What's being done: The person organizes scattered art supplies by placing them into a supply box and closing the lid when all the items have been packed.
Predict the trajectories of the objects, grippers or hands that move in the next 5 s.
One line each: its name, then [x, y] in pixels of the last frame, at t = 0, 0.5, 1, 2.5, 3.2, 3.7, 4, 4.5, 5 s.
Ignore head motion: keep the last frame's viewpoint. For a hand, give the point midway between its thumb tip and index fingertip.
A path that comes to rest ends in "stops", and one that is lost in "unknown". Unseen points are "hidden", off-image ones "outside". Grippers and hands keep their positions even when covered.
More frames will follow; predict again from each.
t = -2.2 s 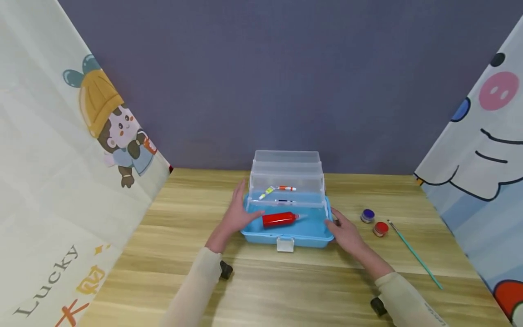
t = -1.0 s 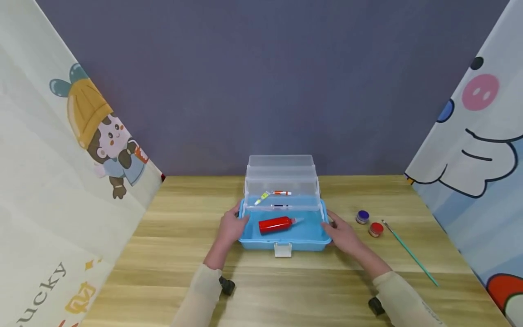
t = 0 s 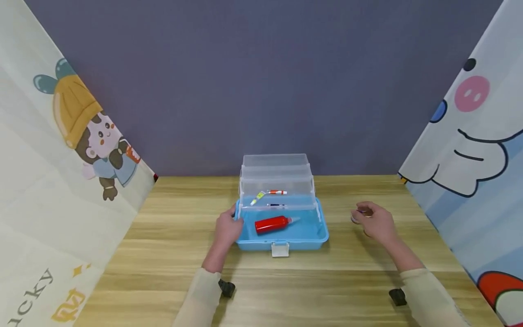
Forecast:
purple-lidded paint jar: [355, 218] [358, 216] [358, 215] [334, 175] [318, 166] [306, 164] [305, 165] [302, 170] [303, 170]
right hand: [358, 210] [363, 215] [362, 217] [337, 175] [322, 166] [310, 165] [308, 166] [309, 165] [321, 170]

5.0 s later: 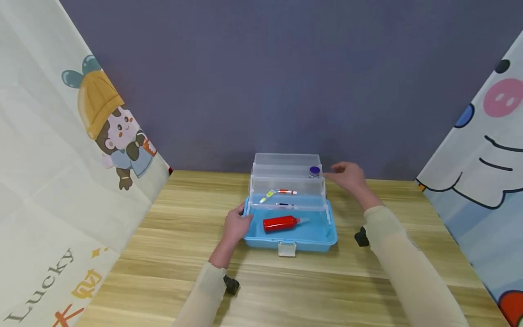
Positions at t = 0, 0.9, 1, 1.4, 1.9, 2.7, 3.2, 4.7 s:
red-lidded paint jar: [381, 235] [381, 235] [381, 235] [381, 235] [384, 235] [381, 232] [364, 209] [312, 161]
right hand: [332, 172] [366, 204] [369, 207] [378, 221] [386, 236] [383, 234] [366, 210] [314, 161]

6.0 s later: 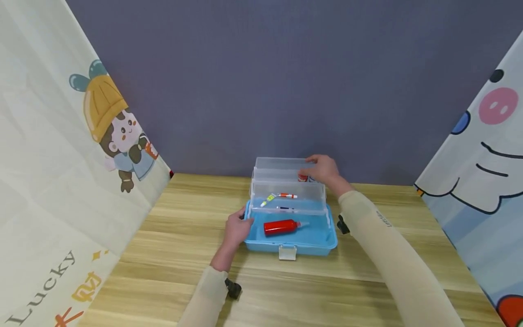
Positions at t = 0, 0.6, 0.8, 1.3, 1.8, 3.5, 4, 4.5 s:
teal paintbrush: hidden hidden hidden [415, 263] [415, 263] [406, 258] [400, 256] [397, 241]
right hand: [306, 167] [327, 169] [336, 177] [373, 197] [401, 220] [424, 283] [430, 284] [425, 263]

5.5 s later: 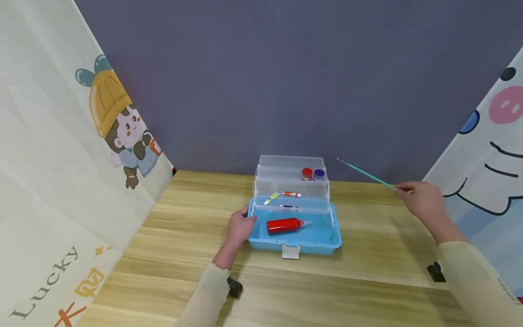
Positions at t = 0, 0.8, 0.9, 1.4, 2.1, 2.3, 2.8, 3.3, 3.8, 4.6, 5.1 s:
teal paintbrush: [369, 175] [319, 157] [315, 156] [301, 155] [294, 155] [293, 163] [298, 168] stops
left hand: [255, 210] [256, 210] [255, 210] [256, 211] [255, 211] [255, 212] [255, 211] [255, 211] [247, 193] [253, 180] [252, 177]
right hand: [400, 190] [349, 165] [344, 163] [329, 160] [321, 161] [320, 161] [330, 162] [335, 174] [333, 186] [328, 187] [332, 184]

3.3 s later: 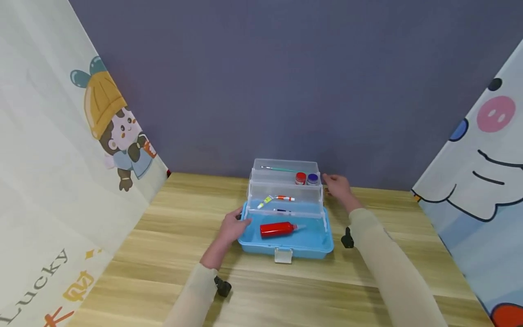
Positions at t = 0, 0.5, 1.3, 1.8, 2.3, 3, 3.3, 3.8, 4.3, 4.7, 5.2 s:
left hand: [250, 213] [242, 196] [249, 183] [247, 179] [246, 178] [245, 171] [244, 170] [243, 174] [246, 176] [247, 184] [247, 199]
right hand: [331, 176] [329, 188] [324, 190] [327, 186] [327, 184] [330, 177] [333, 177] [335, 179] [337, 181] [339, 190] [334, 204]

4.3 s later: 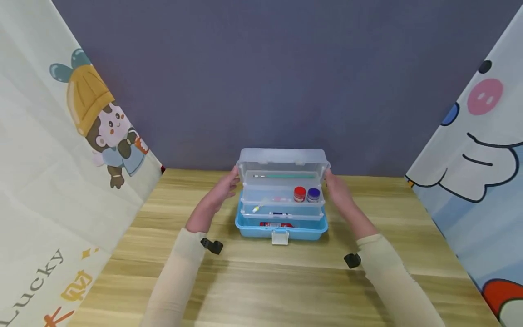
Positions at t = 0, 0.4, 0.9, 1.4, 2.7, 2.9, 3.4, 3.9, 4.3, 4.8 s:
left hand: [240, 168] [241, 177] [241, 192] [245, 206] [249, 214] [250, 212] [248, 210] stops
right hand: [331, 170] [333, 179] [329, 193] [324, 208] [320, 219] [320, 221] [319, 220] [324, 209] [301, 224] [289, 238]

